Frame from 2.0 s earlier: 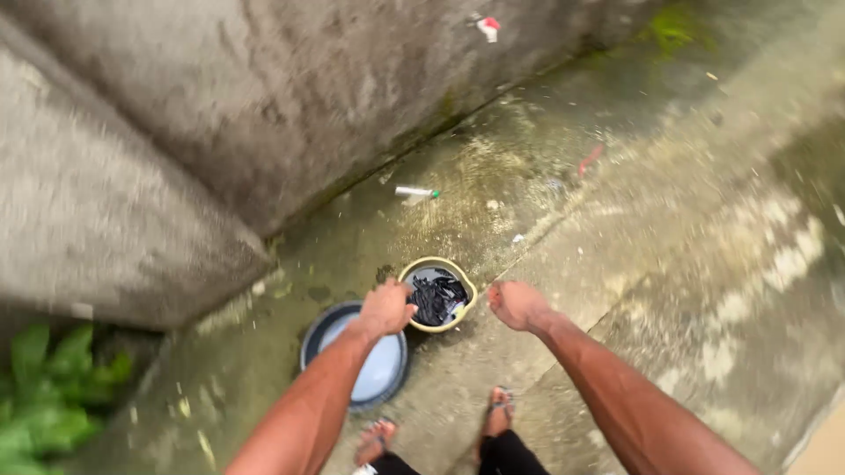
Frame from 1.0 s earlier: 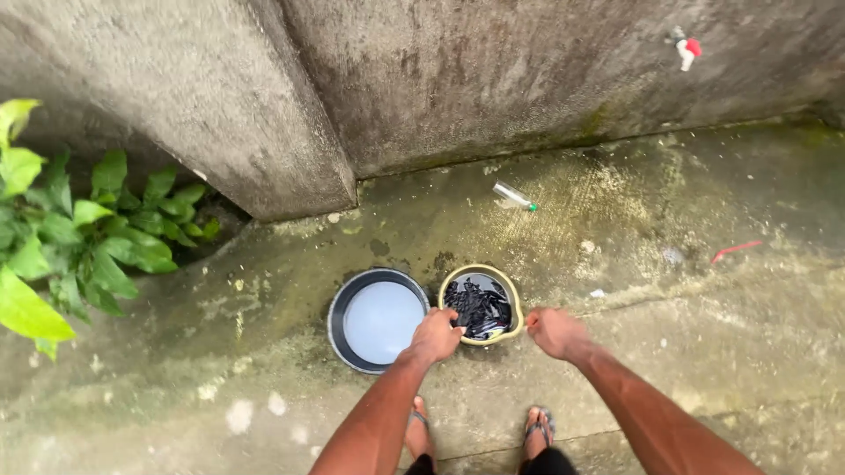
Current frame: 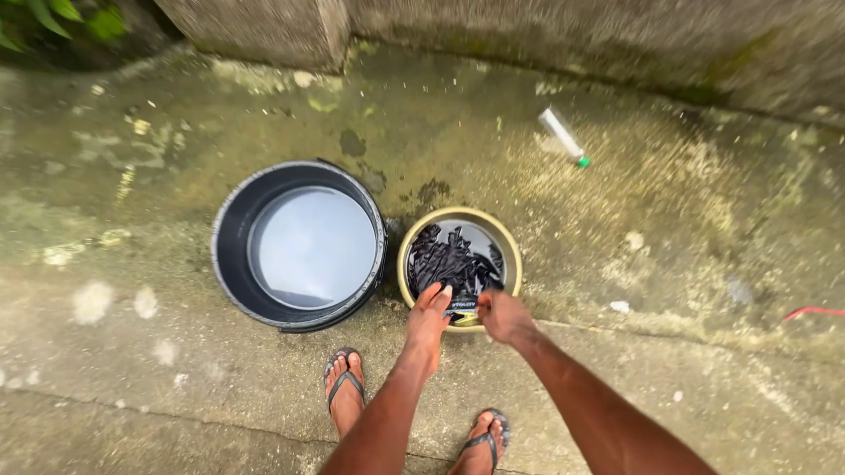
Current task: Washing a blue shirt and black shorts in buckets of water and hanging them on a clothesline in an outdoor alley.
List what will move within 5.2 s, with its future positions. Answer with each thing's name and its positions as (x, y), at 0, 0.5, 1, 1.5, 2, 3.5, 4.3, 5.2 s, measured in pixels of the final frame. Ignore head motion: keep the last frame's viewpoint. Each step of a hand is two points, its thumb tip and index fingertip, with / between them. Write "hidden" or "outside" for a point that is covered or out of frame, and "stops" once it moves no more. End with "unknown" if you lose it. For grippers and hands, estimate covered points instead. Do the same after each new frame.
black shorts: (452, 267) (463, 267) (475, 280) (460, 281) (473, 279) (459, 260) (445, 274) (461, 286)
left hand: (447, 294)/(439, 286) (445, 299)/(445, 292) (457, 299)/(451, 285) (430, 296)/(440, 292) (452, 294)/(443, 291) (471, 290)/(451, 271) (461, 292)/(453, 287) (443, 278)/(463, 290)
right hand: (478, 309)/(480, 307) (472, 283)/(486, 267) (501, 281)/(494, 271) (480, 296)/(490, 273) (500, 298)/(499, 287) (469, 279)/(475, 258) (454, 267)/(466, 254) (453, 317)/(460, 315)

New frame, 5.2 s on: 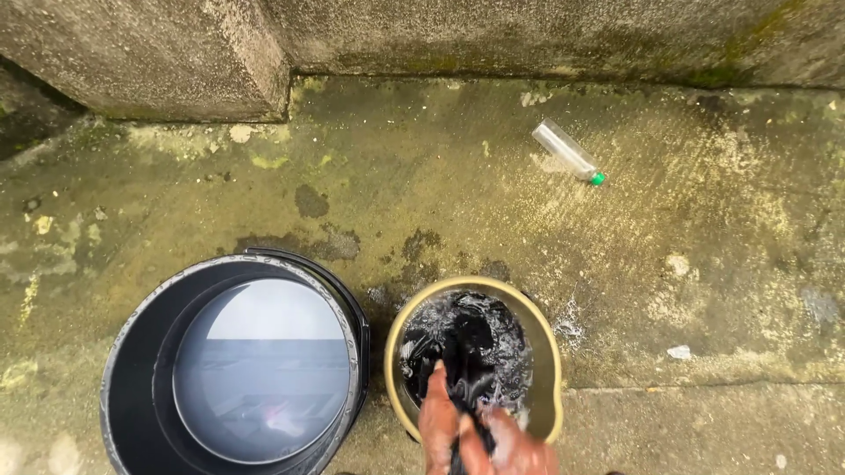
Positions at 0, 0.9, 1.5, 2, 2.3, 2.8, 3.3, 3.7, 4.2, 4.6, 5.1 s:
black shorts: (467, 369) (470, 347) (465, 383) (466, 350) (473, 342) (482, 350) (573, 408) (485, 365) (476, 361) (481, 396) (469, 405)
left hand: (442, 368)/(471, 380) (482, 375)/(497, 370) (455, 382)/(468, 384) (467, 380)/(460, 381) (482, 386)/(481, 379) (481, 395)/(464, 376) (535, 393)/(504, 350) (452, 419)/(450, 386) (451, 390)/(443, 354) (422, 372)/(458, 355) (435, 387)/(468, 373)
right hand: (463, 428)/(473, 420) (500, 356)/(502, 324) (459, 385)/(468, 391) (460, 376)/(470, 348) (471, 374)/(471, 342) (510, 351)/(504, 329) (607, 374)/(603, 356) (547, 348)/(542, 337) (530, 347)/(516, 342) (507, 395)/(484, 355) (442, 424)/(457, 375)

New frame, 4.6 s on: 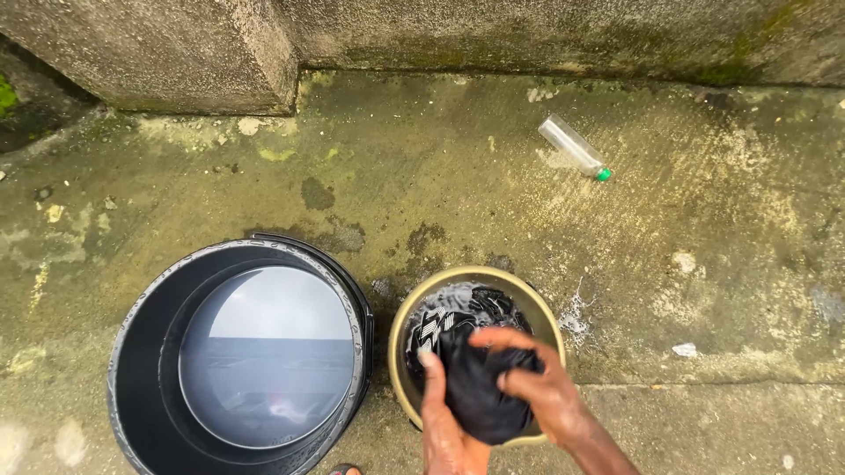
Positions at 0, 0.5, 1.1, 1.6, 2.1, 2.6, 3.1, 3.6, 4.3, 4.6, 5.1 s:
black shorts: (483, 383) (472, 392) (478, 375) (497, 385) (475, 376) (253, 385) (267, 323) (282, 320) (312, 305) (311, 335) (269, 346)
left hand: (425, 359)/(460, 343) (437, 375)/(470, 362) (448, 357)/(465, 356) (467, 357)/(483, 354) (421, 356)/(419, 342) (203, 397)/(215, 368) (250, 378)/(250, 357) (291, 407)/(269, 348) (312, 365)/(311, 332) (324, 368)/(321, 363) (271, 339)/(310, 352)
right hand: (509, 382)/(487, 343) (444, 409)/(460, 362) (473, 340)/(493, 345) (499, 340)/(496, 362) (508, 333)/(503, 315) (270, 386)/(303, 333) (319, 355)/(330, 308) (320, 370)/(325, 327) (343, 343)/(329, 310) (338, 347)/(340, 325) (238, 397)/(255, 400)

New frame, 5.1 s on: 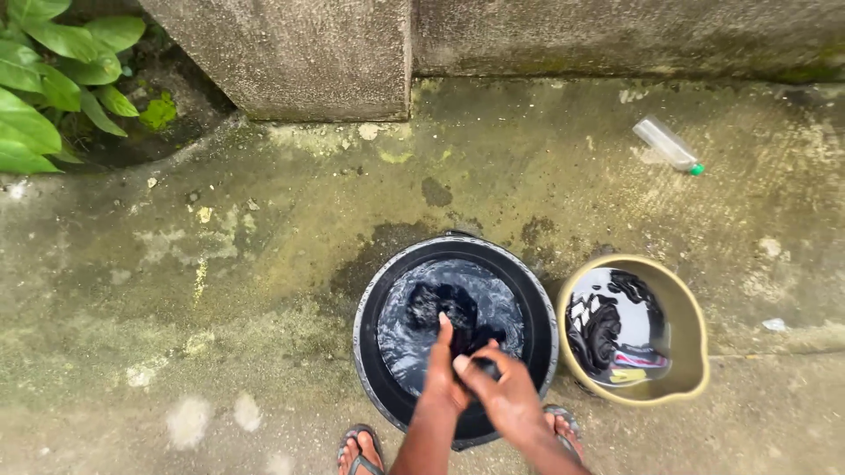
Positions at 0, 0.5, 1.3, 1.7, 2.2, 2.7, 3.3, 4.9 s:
black shorts: (456, 323) (448, 359) (447, 360) (444, 371) (475, 389) (475, 345) (480, 334) (460, 343)
left hand: (444, 318)/(475, 329) (439, 356)/(448, 352) (429, 369)/(407, 364) (409, 339)/(427, 346) (449, 397)/(462, 354) (420, 346)/(412, 334) (478, 378)/(463, 365) (476, 402)/(435, 344)
right hand: (463, 363)/(466, 367) (470, 338)/(477, 345) (457, 349)/(455, 330) (469, 411)/(455, 363) (492, 382)/(479, 358) (552, 316)/(539, 297) (516, 310)/(507, 287) (475, 358)/(506, 310)

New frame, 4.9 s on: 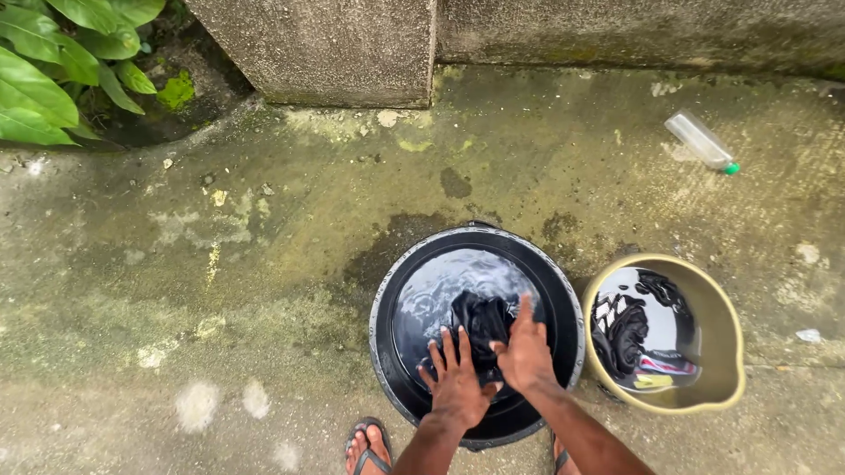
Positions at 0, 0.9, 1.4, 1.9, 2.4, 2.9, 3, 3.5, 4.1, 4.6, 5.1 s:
black shorts: (482, 330) (491, 326) (531, 363) (562, 328) (578, 243) (675, 131) (824, 35) hidden hidden hidden hidden
left hand: (496, 389)/(456, 329) (487, 378)/(461, 328) (546, 383)/(494, 290) (562, 323)/(551, 305) (556, 316)/(545, 278) (594, 311)/(565, 270) (665, 321)/(596, 250) unknown
right hand: (497, 346)/(531, 299) (493, 324)/(509, 305) (551, 364)/(530, 329) (580, 315)/(557, 265) (642, 155)/(598, 146) unknown

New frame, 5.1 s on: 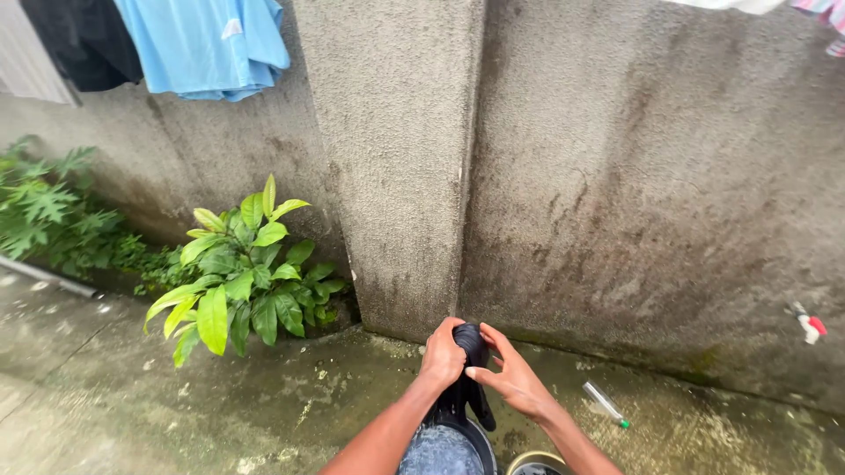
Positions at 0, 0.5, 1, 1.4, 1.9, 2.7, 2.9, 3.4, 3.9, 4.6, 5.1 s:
black shorts: (467, 369) (468, 364) (467, 347) (465, 335) (451, 341) (443, 372) (442, 367) (445, 366) (443, 371) (441, 345) (462, 333)
left hand: (456, 347)/(461, 326) (470, 342)/(478, 310) (462, 333)/(472, 293) (468, 334)/(453, 284) (457, 312)/(461, 317) (472, 370)/(459, 364) (468, 375)/(456, 364) (462, 359)/(465, 339) (469, 350)/(466, 346) (456, 356)/(455, 338) (460, 343)/(460, 306)
right hand: (472, 371)/(483, 327) (480, 351)/(474, 335) (483, 330)/(476, 308) (480, 298)/(477, 285) (485, 315)/(481, 284) (498, 355)/(498, 350) (486, 376)/(491, 372) (468, 374)/(460, 346) (480, 338)/(470, 312) (471, 374)/(476, 376) (463, 359)/(462, 358)

